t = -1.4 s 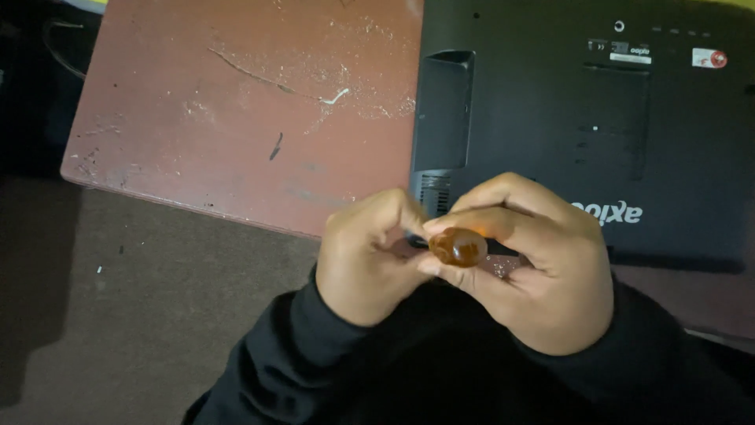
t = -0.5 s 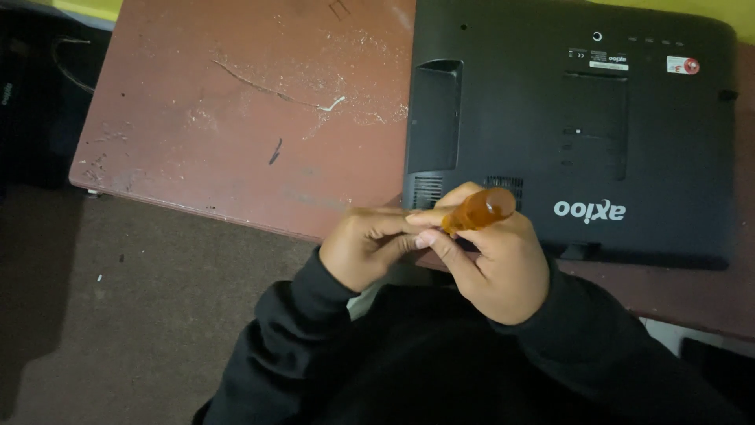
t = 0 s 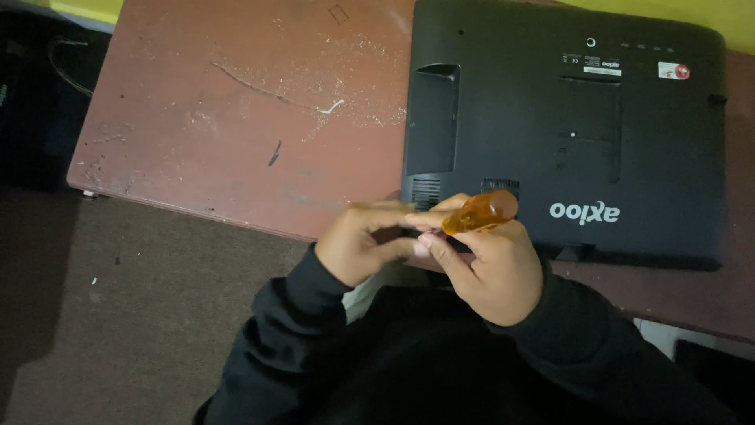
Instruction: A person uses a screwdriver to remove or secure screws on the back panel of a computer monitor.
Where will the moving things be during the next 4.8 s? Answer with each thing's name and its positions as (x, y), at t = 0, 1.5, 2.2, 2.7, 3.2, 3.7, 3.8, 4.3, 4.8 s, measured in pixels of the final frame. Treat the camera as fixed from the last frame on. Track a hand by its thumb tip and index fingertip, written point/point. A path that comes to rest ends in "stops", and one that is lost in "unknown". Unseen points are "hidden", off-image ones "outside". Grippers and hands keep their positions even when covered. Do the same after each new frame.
orange-handled screwdriver: (464, 220) (487, 214) (490, 220) (496, 223) (494, 223) (449, 212) (458, 208) (463, 209) (509, 222)
left hand: (432, 253)/(438, 226) (401, 232)/(401, 227) (407, 232)/(412, 225) (407, 232)/(413, 224) (407, 235)/(413, 226) (421, 243)/(414, 233) (421, 241)/(412, 233) (398, 226)/(392, 217) (422, 252)/(417, 239)
right hand: (424, 236)/(412, 216) (435, 229)/(426, 227) (434, 232)/(426, 228) (436, 232)/(428, 229) (435, 235)/(428, 231) (414, 235)/(416, 224) (421, 233)/(419, 220) (429, 229)/(420, 224) (456, 238)/(442, 234)

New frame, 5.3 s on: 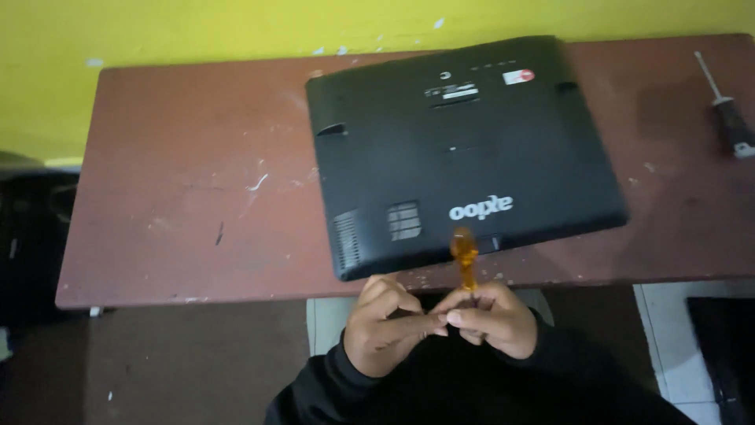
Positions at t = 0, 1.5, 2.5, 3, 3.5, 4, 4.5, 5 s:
orange-handled screwdriver: (468, 274) (609, 233) (543, 271) (582, 272) (706, 192) outside (693, 158) (659, 155)
left hand: (444, 322)/(448, 320) (495, 281)/(488, 267) (517, 278)/(517, 281) (541, 306)/(536, 270) (494, 251)/(516, 197) (453, 283)/(477, 235) (419, 314)/(443, 262) (428, 301)/(440, 261)
right hand: (448, 314)/(428, 315) (567, 256)/(559, 251) (509, 294)/(494, 293) (544, 285)/(541, 285) (685, 206)/(689, 211) outside/(747, 197) (637, 167)/(651, 167) (612, 165)/(613, 165)

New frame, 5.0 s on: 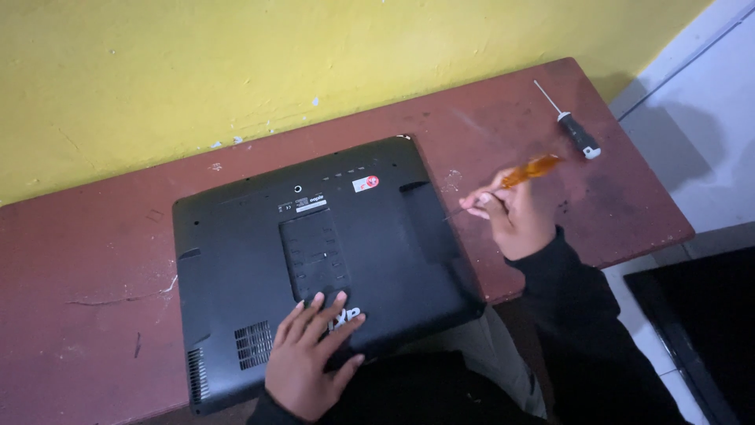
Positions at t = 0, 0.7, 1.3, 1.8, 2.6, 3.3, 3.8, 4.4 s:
orange-handled screwdriver: (516, 178) (481, 179) (476, 165) (468, 165) (470, 159) (481, 156) (495, 152) (507, 184)
left hand: (360, 357)/(362, 314) (444, 213)/(455, 206) (449, 214)/(449, 209) (456, 215)/(448, 206) (456, 217)/(451, 201) (455, 206)/(443, 189) (443, 222)/(442, 213) (464, 210)/(468, 199)
right hand: (482, 194)/(485, 193) (450, 183)/(475, 149) (475, 167)/(468, 124) (449, 191)/(447, 177) (456, 188)/(449, 177) (461, 183)/(455, 171) (467, 179)/(461, 171) (458, 210)/(454, 207)

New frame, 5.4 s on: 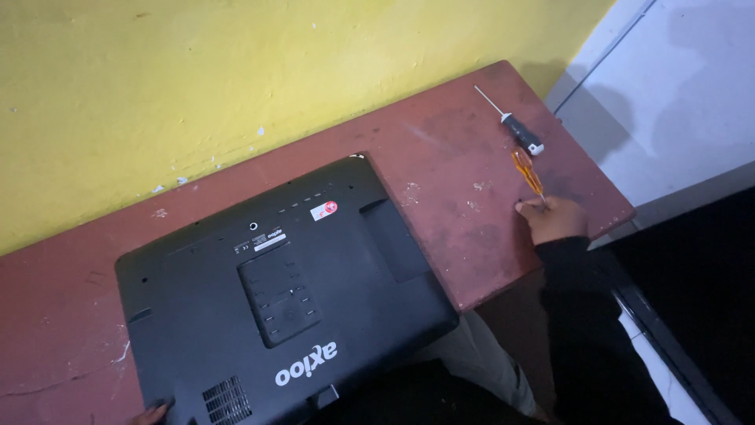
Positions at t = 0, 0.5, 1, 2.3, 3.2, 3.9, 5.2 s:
orange-handled screwdriver: (536, 185) (568, 168) (487, 178) (142, 275) (122, 301) (23, 361) (51, 346)
black Axioo monitor: hidden hidden (307, 274) (265, 298) stops
right hand: (518, 208)/(526, 209) (545, 190)/(558, 182) (478, 209)/(471, 200) (142, 322)/(144, 307) (129, 342)/(130, 330) (0, 379)/outside (51, 364)/(42, 327)

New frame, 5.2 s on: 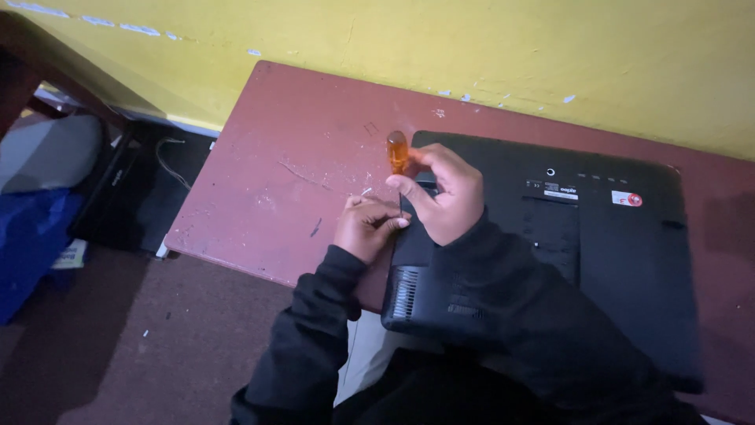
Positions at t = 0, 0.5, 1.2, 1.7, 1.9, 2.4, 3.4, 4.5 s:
orange-handled screwdriver: (398, 165) (399, 159) (409, 148) (404, 153) (404, 153) (409, 152) (428, 142) (606, 317)
left hand: (410, 223)/(405, 215) (411, 223)/(403, 216) (415, 215)/(412, 205) (417, 219)/(402, 210) (424, 221)/(414, 201) (415, 216)/(411, 209) (412, 217)/(409, 204) (597, 342)/(658, 342)
right hand: (389, 177)/(403, 148) (393, 166)/(380, 171) (397, 179)/(396, 179) (396, 184)/(391, 183) (396, 186)/(391, 183) (396, 183)/(394, 186) (409, 175)/(401, 172) (565, 353)/(564, 354)

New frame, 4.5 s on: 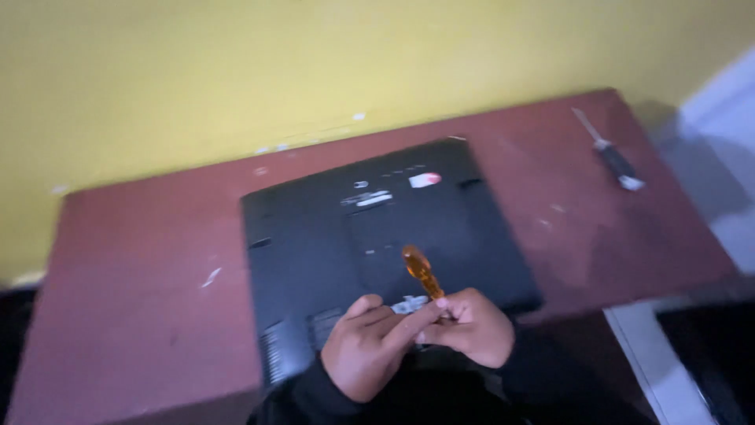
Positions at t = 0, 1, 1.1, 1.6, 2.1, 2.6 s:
orange-handled screwdriver: (432, 287) (622, 207) (643, 212) (487, 164) (453, 162) (552, 257)
black Axioo monitor: (387, 260) (387, 260) (387, 260) (377, 263) (384, 274) (410, 266)
left hand: (408, 321)/(438, 299) (493, 334)/(502, 264) (483, 337)/(497, 268) (402, 363)/(383, 311) (390, 384)/(378, 331) (321, 315)/(317, 258)
right hand: (414, 335)/(415, 336) (604, 222)/(609, 230) (617, 222)/(616, 237) (496, 170)/(493, 181) (458, 168)/(460, 173) (555, 270)/(552, 282)

